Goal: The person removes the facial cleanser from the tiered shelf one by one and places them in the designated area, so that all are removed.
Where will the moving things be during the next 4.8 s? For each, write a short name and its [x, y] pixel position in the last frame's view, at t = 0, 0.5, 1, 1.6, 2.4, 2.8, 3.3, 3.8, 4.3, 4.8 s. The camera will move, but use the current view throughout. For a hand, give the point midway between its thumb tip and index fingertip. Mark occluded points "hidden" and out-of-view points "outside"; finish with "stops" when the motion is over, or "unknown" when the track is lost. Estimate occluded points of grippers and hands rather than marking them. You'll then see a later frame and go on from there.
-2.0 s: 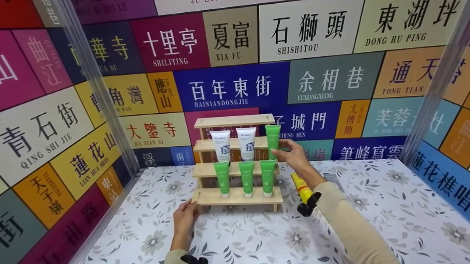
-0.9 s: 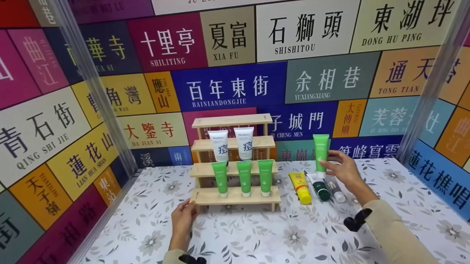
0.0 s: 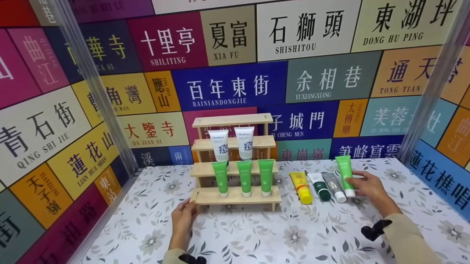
green cleanser tube: [345, 175] [346, 183] stops
right hand: [353, 170] [354, 179] [352, 179] [345, 160] [290, 134] [271, 134] [258, 132] [254, 137] [251, 142] [258, 135]

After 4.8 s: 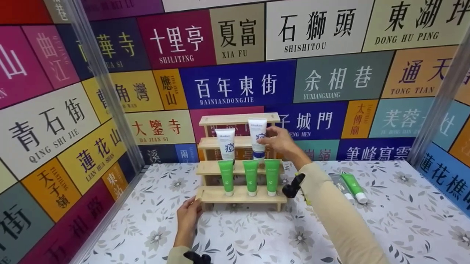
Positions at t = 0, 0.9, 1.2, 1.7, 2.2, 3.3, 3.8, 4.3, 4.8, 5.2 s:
white tube with blue band: [258, 138] [299, 138] [308, 147] [335, 157] [348, 166] [372, 184] [369, 188] [372, 190] [371, 190] [368, 187]
right hand: [265, 135] [305, 133] [314, 139] [341, 148] unknown

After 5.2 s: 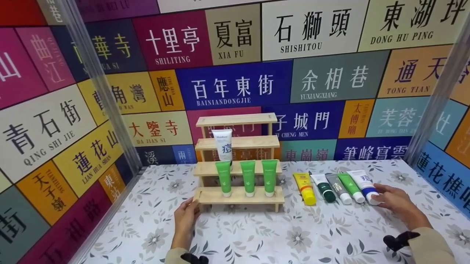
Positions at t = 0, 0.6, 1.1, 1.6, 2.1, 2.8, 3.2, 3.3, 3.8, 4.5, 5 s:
white tube with blue band: [223, 145] [223, 145] [223, 145] [223, 145] [223, 145] [223, 145] [223, 145] [224, 145] [223, 145] [224, 145] [236, 131]
right hand: [378, 186] [366, 167] [335, 144] [303, 131] [272, 127] [250, 127] [237, 133] [235, 135] [230, 143] [231, 143] [242, 125]

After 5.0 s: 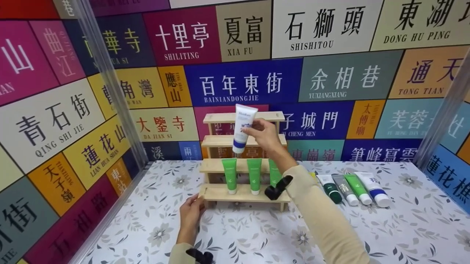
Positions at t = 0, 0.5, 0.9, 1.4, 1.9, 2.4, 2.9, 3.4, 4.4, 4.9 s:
white tube with blue band: [243, 128] [280, 119] [304, 133] [321, 156] [323, 185] [322, 204] [324, 221] [325, 227] stops
right hand: [250, 123] [286, 115] [310, 127] [327, 149] [334, 174] [332, 191] [331, 208] [332, 213] [332, 211] [334, 208]

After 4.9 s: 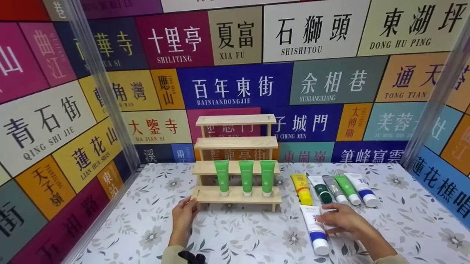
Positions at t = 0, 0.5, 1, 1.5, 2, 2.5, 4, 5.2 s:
green cleanser tube: [267, 178] [267, 178] [267, 178] [267, 178] [267, 178] [267, 178] [291, 159] [328, 195]
right hand: [324, 208] [304, 193] [285, 175] [279, 164] [277, 164] [274, 171] [294, 160] [334, 192]

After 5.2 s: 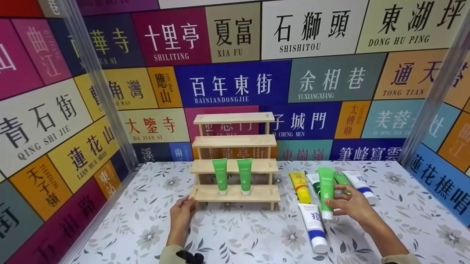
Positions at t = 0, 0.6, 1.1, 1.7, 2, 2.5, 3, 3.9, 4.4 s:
green cleanser tube: [327, 193] [332, 212] [333, 219] stops
right hand: [333, 190] [338, 210] [339, 216] [338, 214] [338, 213] [338, 204] [317, 183] [273, 167] [261, 164]

